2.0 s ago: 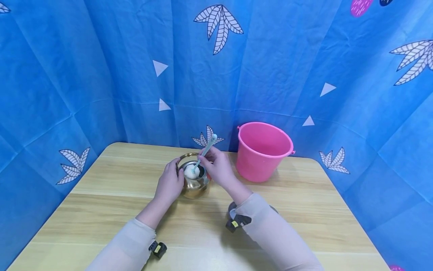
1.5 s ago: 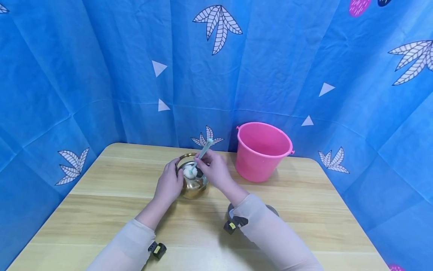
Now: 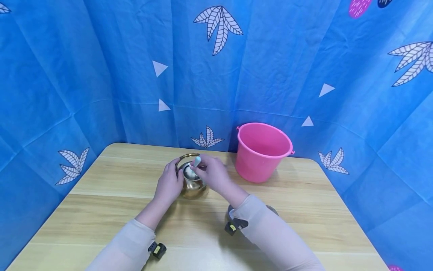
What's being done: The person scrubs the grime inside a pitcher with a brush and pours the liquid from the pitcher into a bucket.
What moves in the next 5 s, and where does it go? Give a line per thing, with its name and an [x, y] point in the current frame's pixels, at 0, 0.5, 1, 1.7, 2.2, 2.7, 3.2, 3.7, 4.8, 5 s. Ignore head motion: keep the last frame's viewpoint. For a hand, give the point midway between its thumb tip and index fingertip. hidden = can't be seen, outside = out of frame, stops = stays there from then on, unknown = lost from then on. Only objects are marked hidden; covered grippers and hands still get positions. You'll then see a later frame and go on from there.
mint-green cleaning brush with white head: [194, 166] [193, 167] [190, 168] [187, 169] [186, 166] [183, 162] [184, 159] [185, 156] [190, 152] [192, 152]
right hand: [189, 167] [188, 169] [186, 170] [183, 170] [181, 170] [179, 166] [177, 162] [179, 159] [183, 155] [185, 155]

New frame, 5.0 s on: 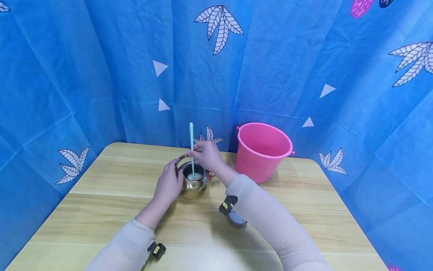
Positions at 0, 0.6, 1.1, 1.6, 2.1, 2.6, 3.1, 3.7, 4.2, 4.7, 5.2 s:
mint-green cleaning brush with white head: [192, 152] [196, 151] [197, 152] [200, 152] [202, 153] [203, 154] [205, 154] [205, 155] [204, 155] [201, 156] [199, 157]
right hand: [185, 155] [188, 152] [190, 152] [193, 151] [196, 152] [198, 151] [200, 151] [199, 152] [198, 153] [195, 155] [192, 157]

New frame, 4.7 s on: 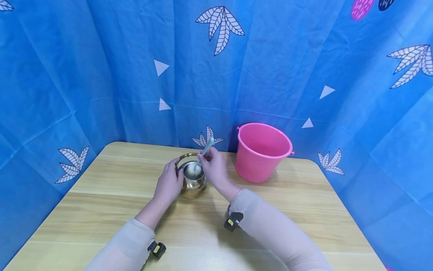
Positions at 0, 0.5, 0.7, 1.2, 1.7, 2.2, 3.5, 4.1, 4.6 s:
mint-green cleaning brush with white head: [202, 155] [200, 156] [198, 156] [197, 157] [194, 158] [193, 159] [191, 157] stops
right hand: [196, 155] [193, 156] [193, 156] [191, 158] [189, 160] [187, 160] [184, 158] stops

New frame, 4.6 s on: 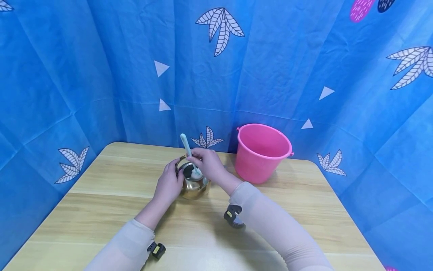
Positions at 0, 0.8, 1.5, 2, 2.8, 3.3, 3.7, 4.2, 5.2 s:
mint-green cleaning brush with white head: [190, 156] [191, 154] [195, 153] [197, 153] [200, 154] stops
right hand: [184, 157] [183, 156] [188, 153] [189, 154] [193, 153] [194, 153] [195, 153] [195, 154] [193, 156]

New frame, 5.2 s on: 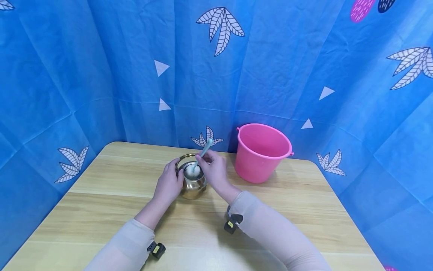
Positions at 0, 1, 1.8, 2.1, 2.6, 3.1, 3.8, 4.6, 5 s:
mint-green cleaning brush with white head: [201, 157] [197, 158] [193, 159] [192, 159] [190, 160] [189, 159] [192, 156] [195, 154] [198, 153]
right hand: [193, 156] [190, 158] [187, 159] [186, 159] [184, 161] [182, 160] [183, 157] [187, 155] [191, 153]

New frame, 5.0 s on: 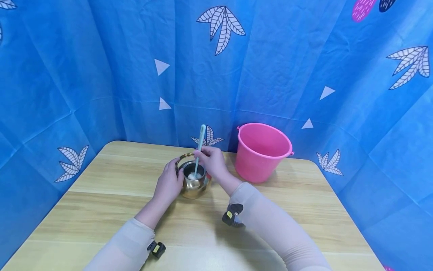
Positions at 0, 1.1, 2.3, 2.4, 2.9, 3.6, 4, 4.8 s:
mint-green cleaning brush with white head: [198, 152] [204, 154] [203, 156] [202, 156] [200, 158] [195, 161] [192, 162] [188, 167]
right hand: [191, 152] [198, 152] [195, 153] [195, 154] [193, 156] [188, 158] [186, 160] [179, 165]

